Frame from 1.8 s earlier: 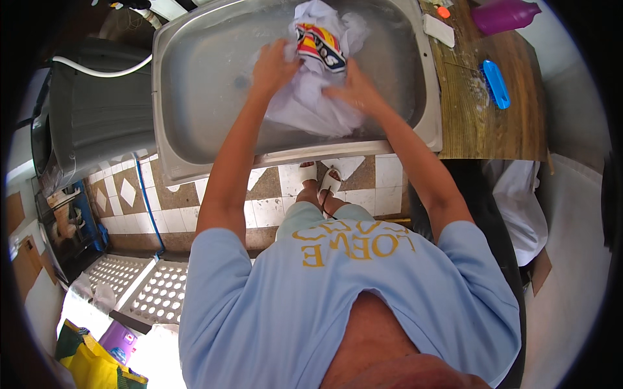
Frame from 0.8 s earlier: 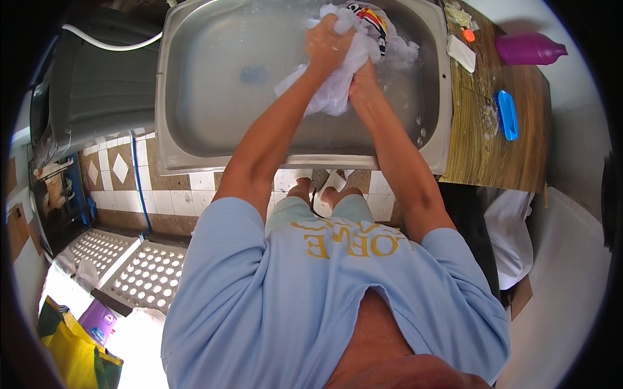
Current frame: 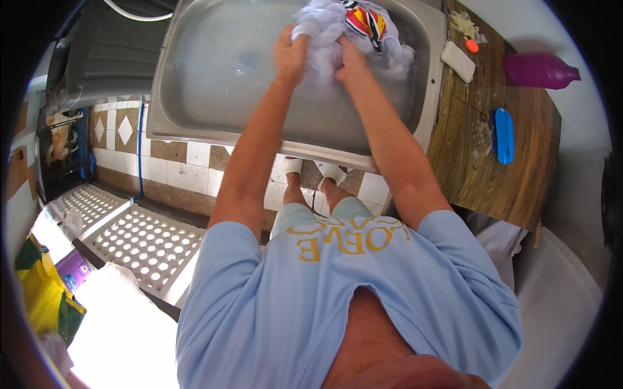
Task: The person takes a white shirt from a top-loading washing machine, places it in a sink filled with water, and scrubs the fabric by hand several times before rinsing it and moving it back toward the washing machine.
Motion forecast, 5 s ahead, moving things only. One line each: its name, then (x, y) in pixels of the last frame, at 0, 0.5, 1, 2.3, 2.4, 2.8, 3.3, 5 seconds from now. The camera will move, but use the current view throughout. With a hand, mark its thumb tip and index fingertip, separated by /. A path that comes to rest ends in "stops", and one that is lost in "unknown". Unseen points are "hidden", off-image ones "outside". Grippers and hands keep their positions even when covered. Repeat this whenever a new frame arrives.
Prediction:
white shirt with colorful print: (343, 41) (347, 37) (349, 40) (336, 46) (322, 54) (314, 60) (311, 71) (379, 0)
left hand: (310, 37)/(310, 28) (332, 31)/(329, 30) (319, 34)/(301, 32) (328, 61)/(326, 54) (316, 66)/(303, 67) (326, 74)/(313, 75) (315, 14)/(312, 16) (346, 24)/outside
right hand: (336, 29)/(327, 30) (336, 23)/(322, 21) (346, 39)/(349, 37) (378, 55)/(383, 67) (375, 58)/(377, 75) (371, 54)/(382, 56) (391, 31)/(385, 38) unknown

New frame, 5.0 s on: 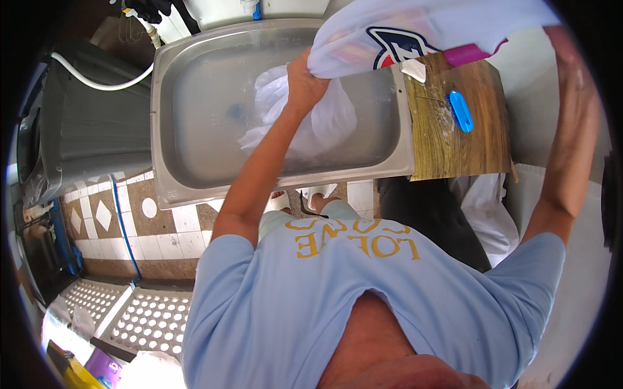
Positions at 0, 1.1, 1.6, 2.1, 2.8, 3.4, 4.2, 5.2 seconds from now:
white shirt with colorful print: (375, 49) (320, 65) (330, 89) (325, 91) (344, 72) (315, 90) (146, 170) (67, 289)
left hand: (336, 66)/(313, 40) (268, 71)/(289, 55) (286, 76)/(303, 74) (301, 82)/(292, 74) (331, 71)/(329, 61) (365, 98)/(363, 97) (125, 194)/(118, 185) (59, 311)/(58, 307)

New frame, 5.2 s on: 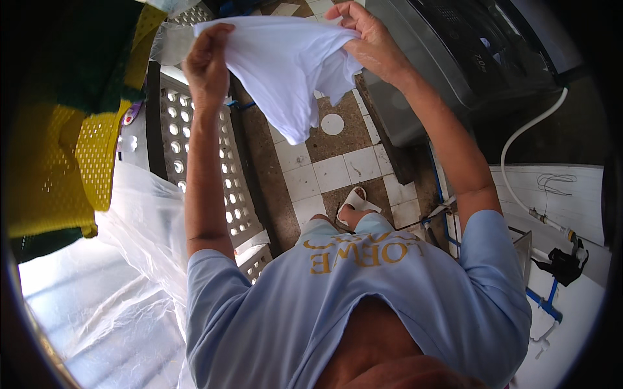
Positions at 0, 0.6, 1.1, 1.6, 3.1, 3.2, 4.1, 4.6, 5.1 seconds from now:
white shirt with colorful print: (287, 68) (258, 14) outside outside outside outside hidden hidden hidden
left hand: (224, 32)/(232, 28) outside outside outside unknown
right hand: (341, 43)/(332, 24) outside outside outside unknown

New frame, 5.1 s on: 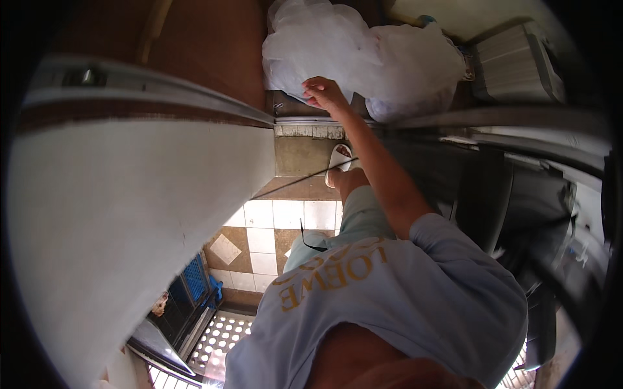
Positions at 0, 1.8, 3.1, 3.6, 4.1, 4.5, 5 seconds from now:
large translucent plastic laundry bag: (316, 51) (310, 25) (306, 59) (316, 48) (324, 52) (323, 61) (312, 53)
left hand: (284, 277)/(280, 279) (289, 67)/(283, 70) (306, 80)/(287, 61) (298, 63)/(293, 39) (283, 60)/(281, 59) (292, 96)/(293, 95) (273, 61)/(280, 60)
right hand: (305, 88)/(303, 86) (331, 2)/outside (322, 57)/(331, 45) (347, 76)/(337, 75) (361, 59)/(352, 56) (358, 49)/(354, 48) (319, 43)/(310, 30)

